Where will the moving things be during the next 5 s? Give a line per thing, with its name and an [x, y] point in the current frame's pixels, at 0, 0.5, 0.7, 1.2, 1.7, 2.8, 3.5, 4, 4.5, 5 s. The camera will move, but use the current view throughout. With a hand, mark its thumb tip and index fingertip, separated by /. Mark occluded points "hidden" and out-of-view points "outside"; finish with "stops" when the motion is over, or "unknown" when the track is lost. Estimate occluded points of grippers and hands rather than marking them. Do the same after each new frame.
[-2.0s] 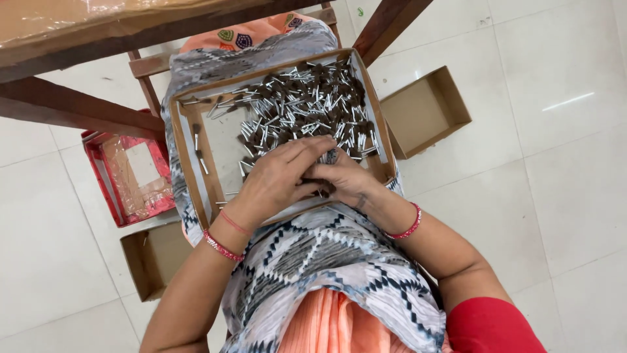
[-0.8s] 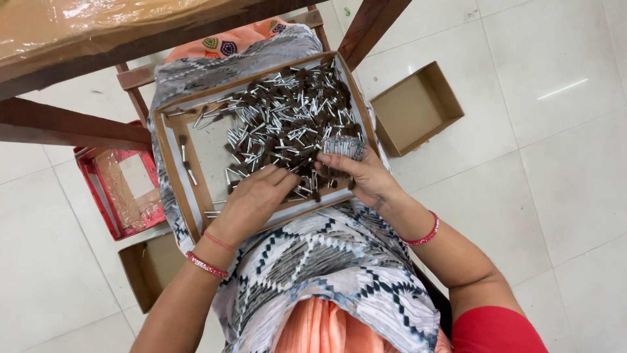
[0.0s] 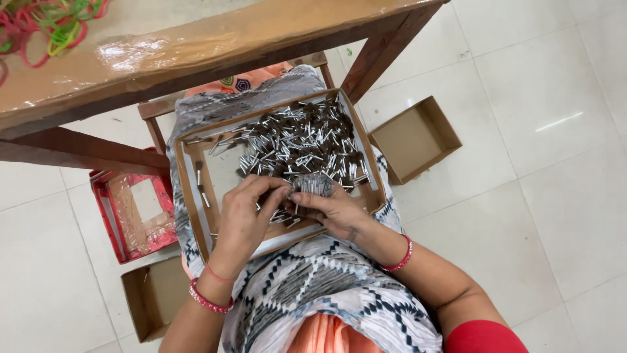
bundle of small metal-stemmed brushes: [312, 186] [323, 180] [319, 183] [319, 181] [311, 187] [314, 189] [300, 189] [298, 200] [320, 178] [316, 188]
left hand: [281, 188]/[282, 182] [296, 203]/[294, 194] [286, 197]/[285, 188] [308, 211]/[294, 192] [293, 196]/[288, 179] [250, 215]/[245, 209] [255, 208]/[251, 195] [294, 227]/[294, 188] [249, 229]/[240, 216] [258, 212]/[252, 206]
right hand: [300, 196]/[295, 187] [312, 181]/[306, 175] [308, 191]/[302, 183] [309, 184]/[303, 181] [304, 200]/[295, 187] [303, 197]/[300, 191] [292, 195]/[287, 191] [286, 211]/[279, 195] [307, 183]/[305, 174] [304, 196]/[300, 185]

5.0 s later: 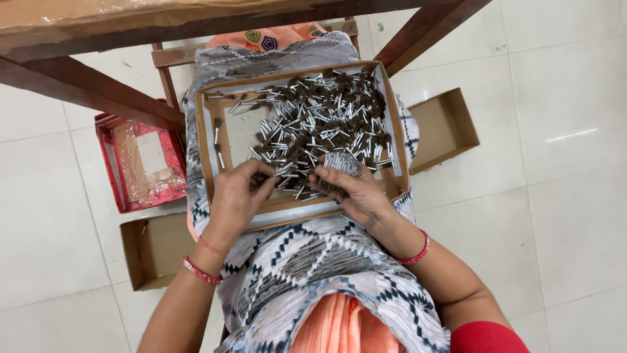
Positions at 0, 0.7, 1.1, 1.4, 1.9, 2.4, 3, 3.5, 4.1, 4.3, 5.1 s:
bundle of small metal-stemmed brushes: [340, 166] [334, 159] [322, 168] [322, 166] [327, 160] [323, 162] [320, 162] [335, 151] [328, 166] [331, 175] [321, 170]
left hand: [277, 181]/[272, 174] [276, 178]/[280, 170] [296, 173]/[297, 162] [297, 175]/[296, 167] [303, 180]/[301, 170] [291, 174]/[292, 165] [299, 169]/[297, 162] [319, 187]/[315, 178] [326, 198]/[316, 134] [329, 203]/[340, 151] [264, 141]/[263, 127]
right hand: [327, 172]/[323, 160] [320, 162]/[317, 155] [308, 180]/[303, 166] [313, 170]/[306, 164] [319, 162]/[310, 158] [306, 174]/[306, 158] [313, 170]/[302, 159] [328, 153]/[315, 151] [311, 182]/[307, 162] [311, 186]/[306, 164] [311, 169]/[305, 167]

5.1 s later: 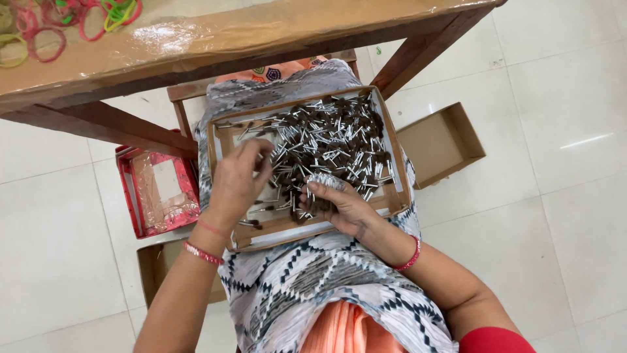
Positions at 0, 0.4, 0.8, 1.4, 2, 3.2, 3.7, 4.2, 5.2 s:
bundle of small metal-stemmed brushes: [324, 185] [323, 182] [324, 182] [321, 181] [311, 180] [335, 169] [344, 171] [340, 178] [336, 178]
left hand: [269, 160]/[268, 148] [242, 178]/[230, 176] [276, 198]/[276, 187] [259, 198]/[257, 187] [261, 208]/[266, 191] [287, 210]/[281, 198] [303, 202]/[303, 190] [306, 190]/[300, 184] [329, 215]/[317, 154]
right hand: [315, 185]/[309, 184] [312, 190]/[307, 184] [307, 192]/[310, 176] [309, 192]/[309, 179] [300, 187]/[300, 180] [324, 180]/[324, 169] [333, 178]/[333, 168] [324, 188]/[327, 171] [324, 187]/[319, 173]

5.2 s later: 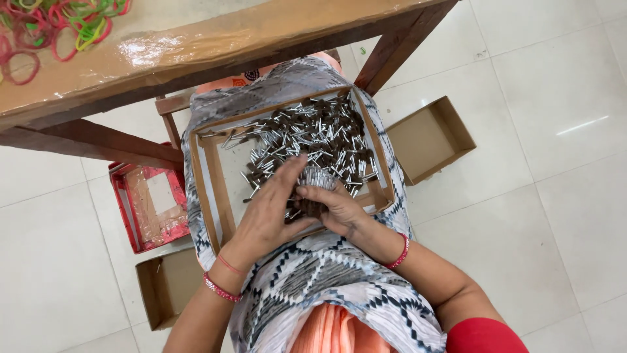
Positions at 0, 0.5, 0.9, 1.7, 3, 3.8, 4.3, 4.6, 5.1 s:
bundle of small metal-stemmed brushes: [316, 181] [316, 201] [309, 207] [315, 179] [312, 186] [314, 191] [311, 202] [330, 180] [311, 184]
left hand: [311, 219]/[293, 159] [317, 229]/[326, 179] [309, 225]/[309, 192] [294, 194]/[285, 184] [291, 191]/[290, 177] [316, 222]/[314, 170] [305, 218]/[306, 186] [243, 180]/[252, 166] [286, 206]/[280, 190]
right hand: [307, 191]/[302, 177] [301, 215]/[293, 192] [303, 218]/[294, 200] [299, 188]/[298, 179] [300, 202]/[294, 183] [302, 204]/[297, 185] [311, 212]/[302, 202] [319, 187]/[318, 179] [296, 194]/[296, 181]

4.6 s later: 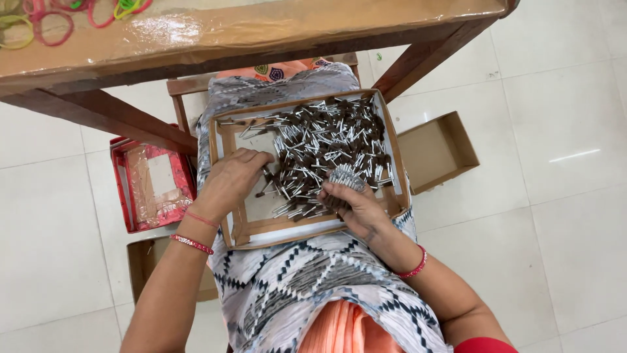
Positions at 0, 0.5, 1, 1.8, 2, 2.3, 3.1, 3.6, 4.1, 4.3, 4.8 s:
bundle of small metal-stemmed brushes: [345, 180] [326, 182] [344, 181] [346, 179] [338, 173] [336, 176] [334, 185] [325, 184] [330, 180] [334, 179] [334, 170]
left hand: [258, 172]/[269, 159] [302, 202]/[298, 185] [281, 149]/[268, 152] [271, 156]/[265, 149] [308, 176]/[302, 160] [329, 200]/[316, 150] [283, 174]/[280, 165] [262, 179]/[259, 168] [257, 159]/[267, 150] [263, 158]/[267, 147] [271, 176]/[259, 165]
right hand: [333, 187]/[332, 178] [310, 191]/[310, 178] [331, 183]/[330, 174] [333, 182]/[332, 176] [325, 178]/[324, 169] [325, 185]/[323, 173] [322, 199]/[316, 186] [314, 189]/[310, 187] [319, 191]/[316, 182] [321, 187]/[321, 178] [320, 178]/[320, 169]

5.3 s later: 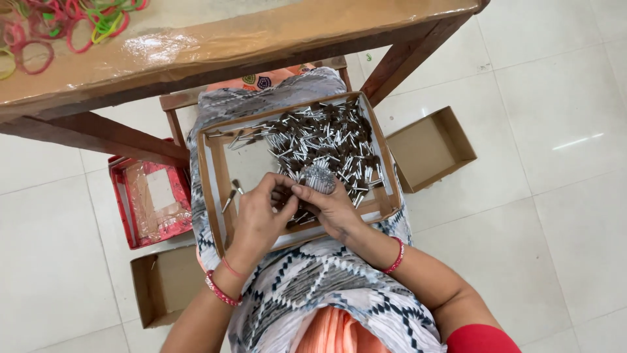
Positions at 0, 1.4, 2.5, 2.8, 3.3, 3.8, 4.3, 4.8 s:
bundle of small metal-stemmed brushes: [317, 179] [321, 186] [329, 186] [318, 186] [333, 175] [328, 183] [323, 196] [328, 201]
left hand: [296, 195]/[290, 183] [323, 220]/[324, 163] [254, 149]/[255, 132] [296, 201]/[297, 191] [296, 208]/[296, 203] [326, 219]/[310, 164] [330, 225]/[330, 164] [328, 231]/[339, 179]
right hand: [301, 188]/[301, 176] [310, 195]/[305, 181] [319, 192]/[316, 186] [313, 185]/[303, 188] [326, 180]/[321, 177] [315, 196]/[311, 178] [310, 214]/[302, 194] [308, 214]/[305, 185]

